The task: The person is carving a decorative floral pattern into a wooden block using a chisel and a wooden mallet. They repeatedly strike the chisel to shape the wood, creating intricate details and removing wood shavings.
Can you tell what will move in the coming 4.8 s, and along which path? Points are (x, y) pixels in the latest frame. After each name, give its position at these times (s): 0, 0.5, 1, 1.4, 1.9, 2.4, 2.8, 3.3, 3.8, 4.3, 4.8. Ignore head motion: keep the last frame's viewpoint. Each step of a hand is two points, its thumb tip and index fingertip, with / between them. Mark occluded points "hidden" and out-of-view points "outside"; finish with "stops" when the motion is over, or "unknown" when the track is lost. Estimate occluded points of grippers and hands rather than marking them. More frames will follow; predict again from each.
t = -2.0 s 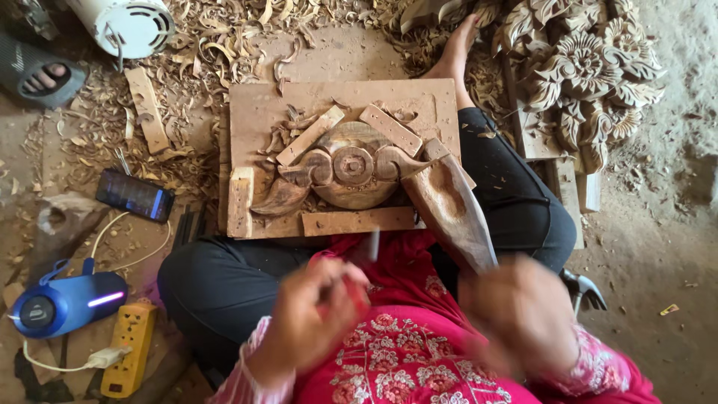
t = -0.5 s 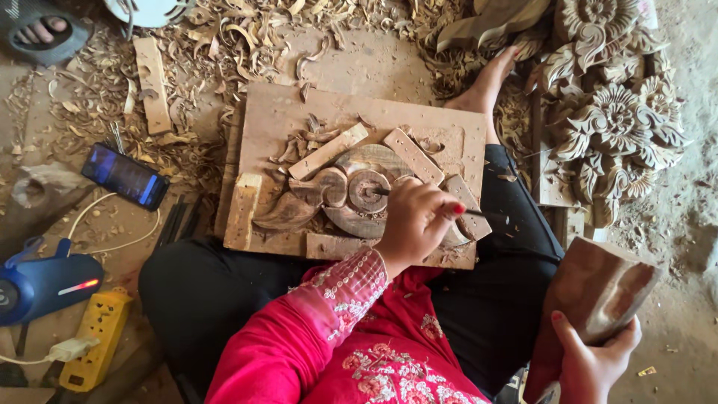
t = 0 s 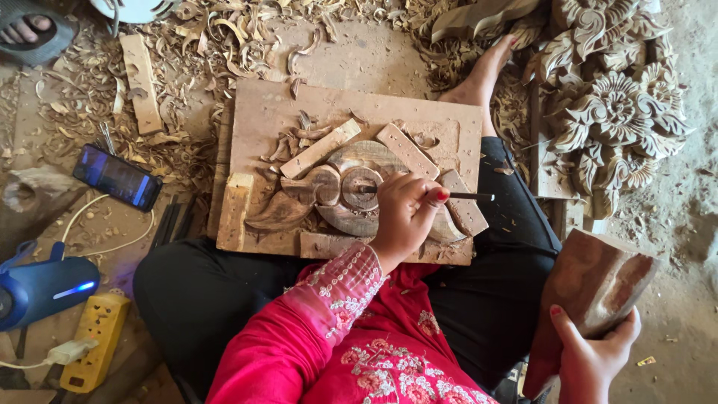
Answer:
wooden mallet: (589, 301) (526, 240) (495, 205) (501, 236) (435, 239) (437, 245) (437, 245) (396, 147) (383, 96) (478, 200) (446, 228)
narrow metal chisel: (429, 193) (415, 193) (407, 189) (353, 178) (291, 166) (295, 171) (296, 171) (316, 164) (337, 158) (360, 229) (351, 136)
left hand: (450, 192)/(437, 198) (428, 187)/(421, 196) (413, 185)/(411, 197) (362, 159)/(378, 180) (327, 179)/(323, 175) (330, 176)/(321, 173) (333, 176)/(325, 174) (357, 178)/(346, 183) (358, 178)/(348, 178) (373, 239)/(367, 237) (365, 169)/(358, 162)
right hand: (559, 309)/(620, 301) (469, 275)/(521, 196) (484, 270)/(543, 163) (495, 296)/(549, 199) (431, 289)/(476, 233) (423, 292)/(478, 235) (427, 289)/(475, 235) (410, 178)/(393, 118) (416, 157)/(461, 86) (468, 255)/(525, 188) (446, 281)/(481, 217)

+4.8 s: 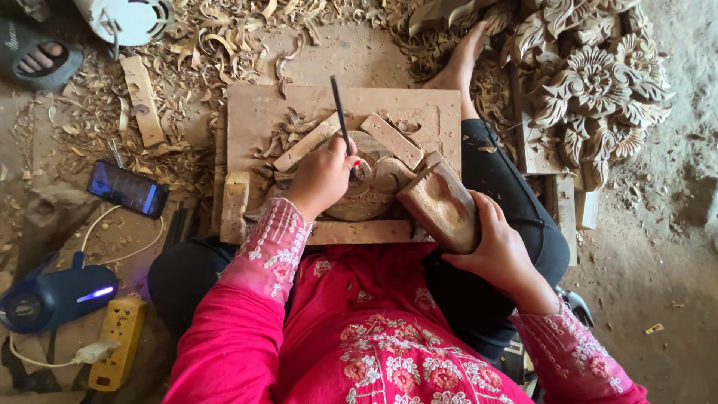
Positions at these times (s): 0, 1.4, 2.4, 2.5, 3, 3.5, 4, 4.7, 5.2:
wooden mallet: (441, 205) (432, 134) (443, 207) (442, 207) (519, 214) (407, 174) (435, 217) (460, 208) (463, 202)
narrow metal chisel: (342, 126) (339, 239) (344, 231) (345, 228) (343, 200) (304, 160) (266, 120) hidden hidden
left hand: (358, 156)/(350, 150) (342, 211)/(346, 206) (355, 202)/(353, 198) (355, 198)/(353, 196) (364, 178)/(355, 180) (345, 173)/(347, 165) (292, 110)/(293, 123) (102, 289)/(107, 286) (182, 268)/(182, 258)
right hand: (446, 256)/(473, 190) (438, 188)/(478, 112) (449, 256)/(477, 192) (450, 256)/(477, 191) (443, 229)/(466, 183) (431, 212)/(432, 171) (442, 267)/(469, 200) (460, 250)/(492, 188) (455, 245)/(490, 175)

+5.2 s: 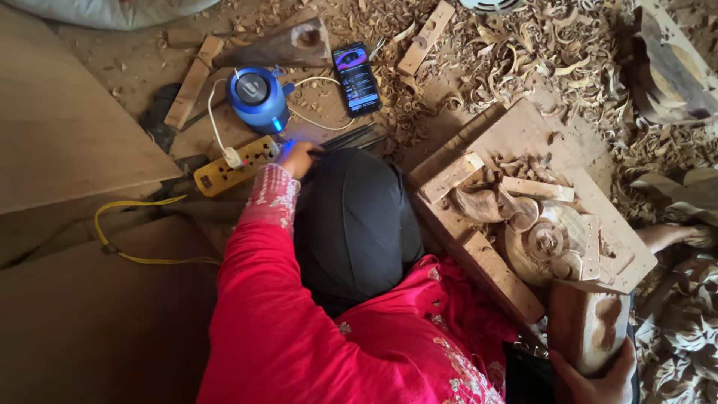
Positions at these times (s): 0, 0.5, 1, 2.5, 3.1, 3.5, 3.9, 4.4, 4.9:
wooden mallet: (588, 328) (577, 336) (573, 337) (573, 321) (571, 319) (574, 322) (568, 322) (689, 239) (560, 154)
wide-tipped metal chisel: hidden hidden hidden (384, 115) (479, 182) (483, 188) (487, 190) stops
left hand: (318, 158)/(323, 151) (301, 152)/(301, 154) (294, 147)/(297, 147) (397, 187)/(399, 160) (506, 212)/(499, 196) (503, 207)/(497, 198) (508, 208)/(502, 202) (505, 211)/(499, 207) (504, 211)/(501, 207)
right hand: (549, 349)/(629, 331) (530, 349)/(614, 326) (531, 356)/(586, 327) (544, 351)/(614, 335) (541, 352)/(610, 335) (542, 360)/(614, 336) (542, 359)/(606, 338) (631, 284)/outside (552, 149)/(555, 96)

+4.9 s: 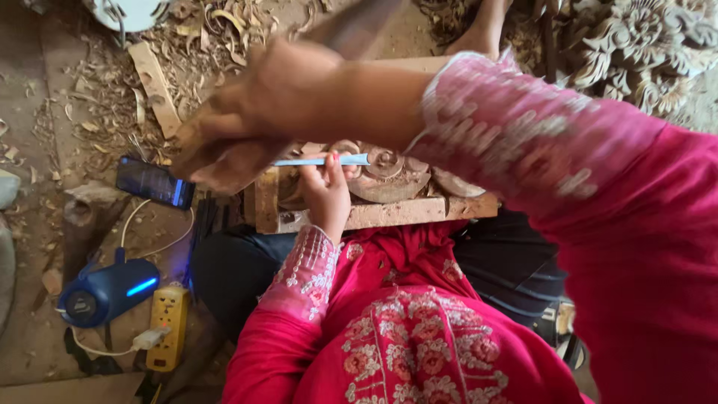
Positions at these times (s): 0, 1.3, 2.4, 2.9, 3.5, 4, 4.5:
wooden mallet: (264, 118) (333, 102) (379, 20) (340, 30) (286, 43) (456, 182) (456, 181)
wide-tipped metal chisel: (309, 162) hidden (310, 110) (317, 119) (324, 120) (322, 214) (341, 81)
left hand: (336, 158)/(331, 157) (363, 175)/(364, 173) (342, 122)/(335, 121) (346, 129)/(340, 129) (353, 135)/(346, 135) (340, 185)/(336, 183) (364, 112)/(354, 104)
right hand: (254, 122)/(183, 97) (371, 144)/(370, 56) (389, 54)/(411, 40) unknown

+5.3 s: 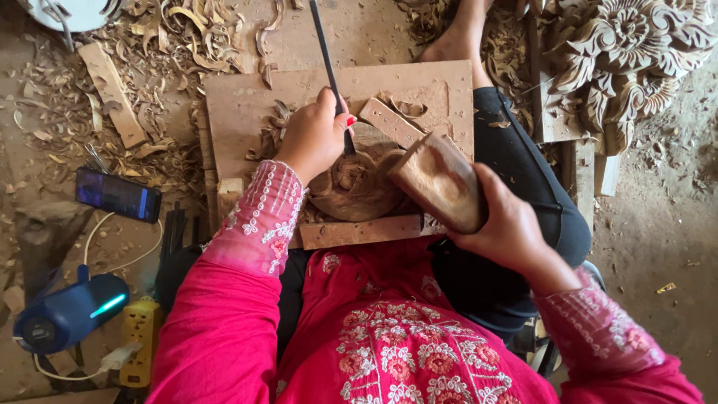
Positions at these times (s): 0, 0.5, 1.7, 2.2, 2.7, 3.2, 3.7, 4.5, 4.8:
wooden mallet: (438, 184) hidden (451, 194) (454, 192) (451, 194) (473, 139) (501, 16) (450, 181) (447, 199)
wide-tipped metal chisel: (331, 76) (341, 87) (279, 131) (272, 173) (351, 89) (358, 81) (375, 90) (373, 84) (393, 120)
left hand: (349, 113)/(341, 108) (351, 118)/(340, 111) (308, 132)/(306, 134) (273, 158)/(272, 162) (360, 119)/(354, 111) (367, 117)/(357, 104) (377, 126)/(364, 112) (379, 100)/(380, 103) (259, 98)/(272, 101)

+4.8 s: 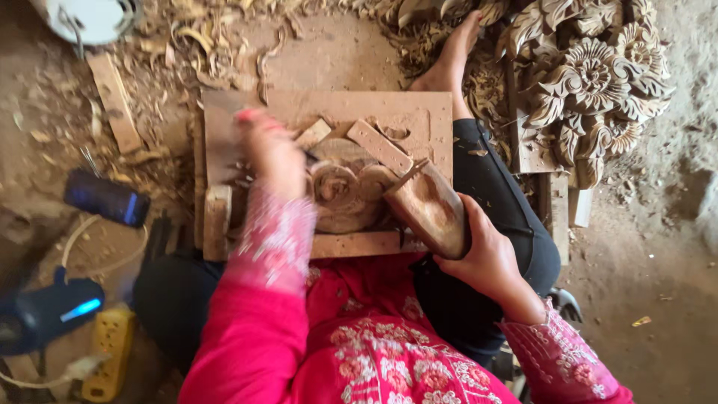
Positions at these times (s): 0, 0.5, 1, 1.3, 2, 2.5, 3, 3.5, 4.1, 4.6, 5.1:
wooden mallet: (429, 209) (515, 216) (547, 208) (585, 170) (561, 159) (527, 177) (548, 242) (529, 233) (587, 229) (531, 238) (542, 256)
wide-tipped metal chisel: (382, 133) (416, 197) (418, 172) (417, 165) (416, 161) (399, 167) (418, 210) (415, 195) (408, 190) (402, 205) (397, 220)
left hand: (257, 104)/(270, 107) (440, 200)/(444, 187) (445, 168)/(443, 168) (438, 158)/(432, 165) (436, 154)/(431, 163) (407, 153)/(407, 160) (444, 220)/(432, 223) (441, 194)/(429, 203) (432, 191)/(419, 198) (376, 185)/(378, 203) (423, 233)/(405, 229)
right hand: (436, 257)/(461, 191) (486, 245)/(538, 194) (519, 250)/(575, 191) (537, 223)/(610, 157) (494, 213)/(549, 133) (511, 225)/(555, 140) (525, 276)/(584, 208) (505, 271)/(561, 214) (527, 257)/(529, 219) (507, 275)/(554, 214) (514, 301)/(558, 238)

